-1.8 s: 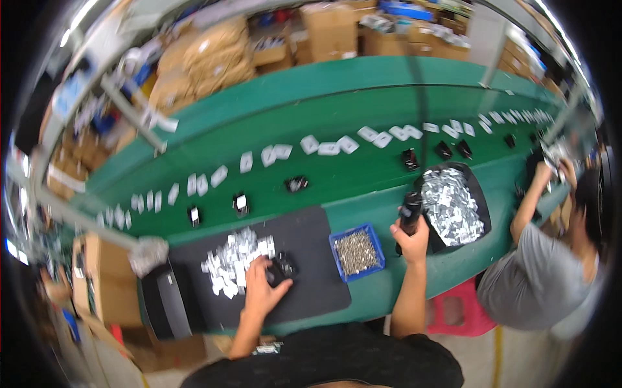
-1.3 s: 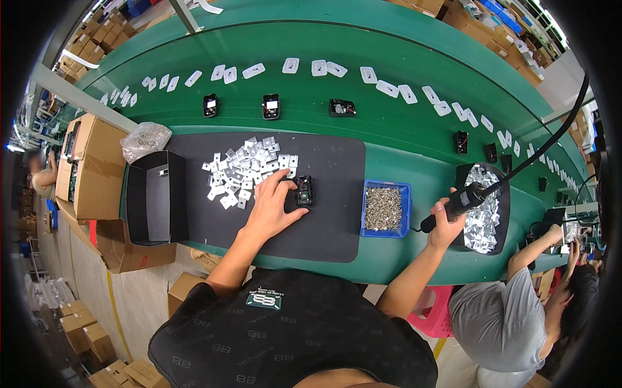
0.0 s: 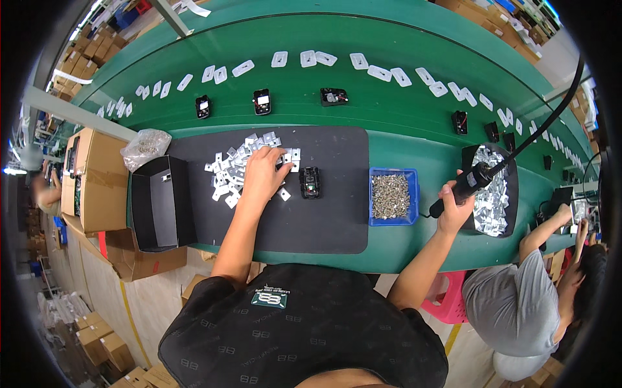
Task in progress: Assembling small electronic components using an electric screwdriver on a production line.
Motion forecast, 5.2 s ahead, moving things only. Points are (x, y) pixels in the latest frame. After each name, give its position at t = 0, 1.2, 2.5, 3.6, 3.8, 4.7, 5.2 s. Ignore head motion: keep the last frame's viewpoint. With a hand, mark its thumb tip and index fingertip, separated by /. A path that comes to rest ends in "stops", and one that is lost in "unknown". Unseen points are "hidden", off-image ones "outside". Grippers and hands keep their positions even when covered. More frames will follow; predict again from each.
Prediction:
black electric screwdriver: (464, 187) (464, 190) (465, 211) (463, 243) (465, 241) (465, 247) (464, 242)
small square metal plate: hidden (298, 173) (311, 184) (318, 185) stops
left hand: (288, 166)/(283, 154) (294, 180)/(291, 174) (312, 183)/(310, 169) (390, 225)/(392, 208) (391, 223)/(394, 212) stops
right hand: (443, 185)/(459, 171) (442, 188)/(458, 174) (450, 205)/(466, 184) (458, 245)/(482, 221) (459, 246)/(482, 221) (456, 256)/(480, 226) (454, 244)/(476, 219)

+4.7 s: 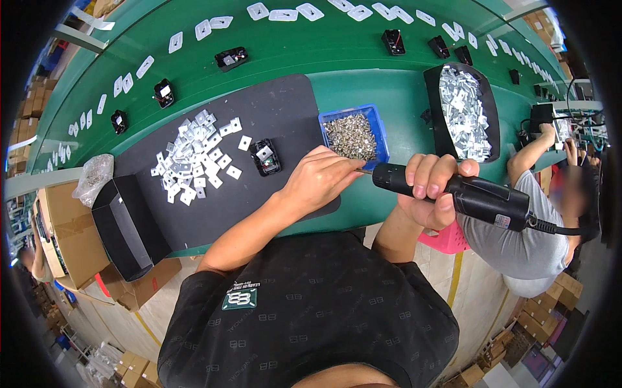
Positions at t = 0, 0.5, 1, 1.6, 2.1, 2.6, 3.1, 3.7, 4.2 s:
black electric screwdriver: (453, 194) (451, 186) (446, 176) (349, 149) (310, 147) (311, 151) (314, 160) (419, 176) (446, 158)
black plastic electronics housing: (265, 157) (265, 157) (265, 157) (270, 159) (273, 159) (272, 159) (273, 158) (266, 143) (264, 74)
small square metal plate: (264, 152) (264, 152) (264, 152) (264, 152) (264, 152) (264, 152) (264, 152) (265, 136) (265, 69)
small silver screw: (359, 170) (357, 166) (322, 161) (259, 155) hidden hidden hidden hidden hidden
left hand: (359, 178)/(360, 165) (359, 175)/(359, 163) (352, 183)/(357, 144) (281, 180)/(265, 135) (285, 179)/(273, 136) (286, 178)/(274, 136) (284, 175)/(273, 137) (275, 158)/(262, 118) (269, 90)/(261, 53)
right hand: (443, 206)/(468, 166) (438, 191)/(460, 155) (428, 176)/(453, 139) (318, 153)/(341, 112) (281, 149)/(302, 117) (279, 149)/(302, 133) (279, 172)/(304, 139) (389, 168)/(424, 148) (414, 149)/(447, 132)

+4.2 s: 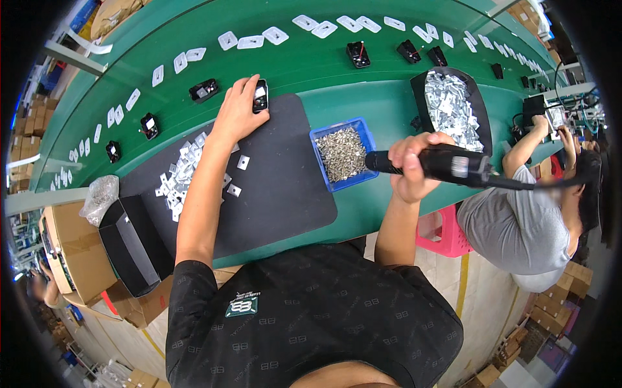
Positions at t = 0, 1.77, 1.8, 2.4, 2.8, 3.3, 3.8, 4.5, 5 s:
black electric screwdriver: (432, 163) (428, 156) (428, 159) (427, 193) (438, 191) (436, 189) (427, 189) (378, 181) (371, 180)
black plastic electronics housing: (358, 54) (253, 163) (255, 173) (259, 185) stops
small silver screw: hidden hidden hidden hidden (355, 175) (352, 172) hidden hidden (280, 188)
left hand: (265, 111)/(256, 75) (268, 179)/(258, 168) (266, 189)/(256, 179) (309, 210)/(302, 180) (352, 187)/(352, 173) (346, 182)/(357, 164) (340, 183)/(352, 161) (309, 193)/(311, 165) (230, 193)/(227, 180)
right hand: (401, 157)/(432, 138) (410, 159)/(428, 131) (414, 159)/(433, 131) (444, 203)/(466, 164) (446, 198)/(470, 165) (439, 196)/(465, 166) (429, 194)/(455, 161) (380, 186)/(404, 129) (374, 185)/(394, 132)

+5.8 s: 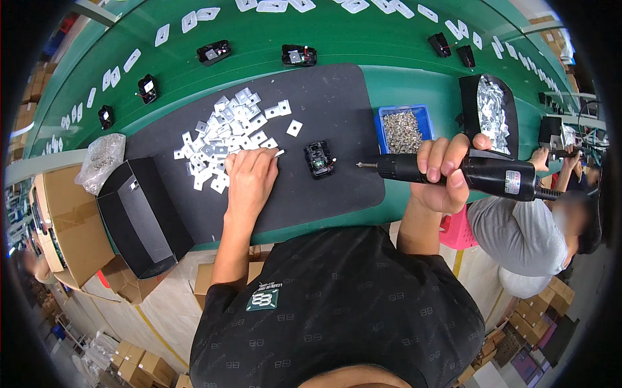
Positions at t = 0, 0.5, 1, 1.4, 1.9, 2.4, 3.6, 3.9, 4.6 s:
black electric screwdriver: (459, 174) (464, 179) (451, 173) (416, 156) (412, 152) (409, 149) (488, 188) (481, 171) (469, 154)
black plastic electronics housing: (319, 158) (319, 158) (322, 160) (322, 161) (321, 160) (324, 157) (348, 61) (331, 53) (328, 44)
small square metal plate: (278, 153) (318, 157) (322, 155) (322, 155) (322, 155) (322, 155) (351, 58) (336, 50) hidden
left hand: (276, 162)/(275, 153) (314, 164)/(308, 158) (309, 163)/(308, 139) (324, 182)/(320, 137) (327, 181)/(323, 137) (331, 176)/(325, 135) (347, 80)/(338, 40) (334, 70)/(325, 31) (331, 59)/(331, 24)
right hand: (456, 178)/(483, 134) (459, 184)/(485, 141) (436, 175)/(464, 134) (381, 152)/(412, 123) unknown

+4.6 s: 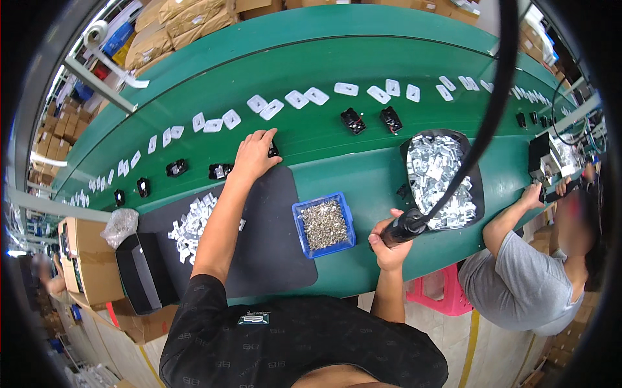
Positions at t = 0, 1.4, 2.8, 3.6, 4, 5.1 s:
black electric screwdriver: (405, 227) (421, 234) (381, 228) (381, 231) (373, 238) (311, 271)
black plastic electronics housing: (272, 148) (190, 185) stops
black plastic electronics housing: (352, 121) (266, 245) (265, 245) (265, 245) (265, 247) (260, 239)
small square metal plate: hidden hidden (232, 225) (264, 245) (263, 243) hidden
left hand: (278, 161)/(273, 130) (277, 264)/(271, 250) (235, 232)/(228, 229) (268, 252)/(264, 247) (267, 249)/(262, 241) (284, 271)/(281, 259)
right hand: (367, 236)/(391, 210) (400, 226)/(432, 201) (359, 217)/(396, 186) (361, 220)/(401, 189) (357, 231)/(392, 195) (306, 298)/(337, 228)

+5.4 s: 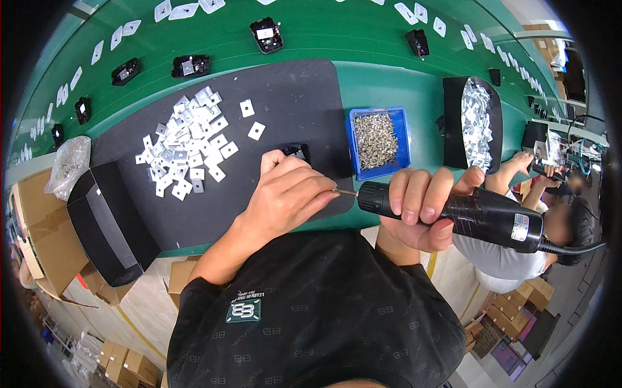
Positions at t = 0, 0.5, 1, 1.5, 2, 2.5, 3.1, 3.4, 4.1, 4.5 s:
black electric screwdriver: (454, 211) (436, 195) (400, 165) (394, 159) (385, 170) (477, 223) (424, 150) (421, 141) (419, 131) (419, 129)
black plastic electronics housing: (295, 152) (295, 152) (301, 169) (300, 167) (299, 167) (306, 158) (317, 32) (334, 35) stops
black plastic electronics housing: (417, 43) (417, 43) (417, 43) (417, 43) (417, 43) (417, 43) (417, 43) (417, 43) (404, 43) (342, 94)
small square metal plate: hidden (297, 159) (297, 159) (297, 159) (297, 159) (306, 151) (302, 29) hidden hidden hidden
small silver screw: (335, 190) (321, 177) hidden hidden hidden hidden hidden hidden hidden hidden
left hand: (330, 197)/(328, 187) (284, 195)/(295, 152) (301, 190)/(306, 143) (303, 189)/(307, 143) (304, 188)/(306, 141) (300, 180)/(305, 131) (289, 53)/(290, 15) (310, 42)/outside (376, 40)/(384, 20) (300, 92)/(313, 53)
right hand: (447, 238)/(484, 163) (418, 208)/(460, 136) (357, 163)/(408, 113) (346, 152)/(393, 114) (321, 167)/(361, 133) (466, 240)/(518, 191) (402, 148)/(421, 134) (405, 148)/(425, 132) (402, 144)/(423, 124) (399, 144)/(429, 123)

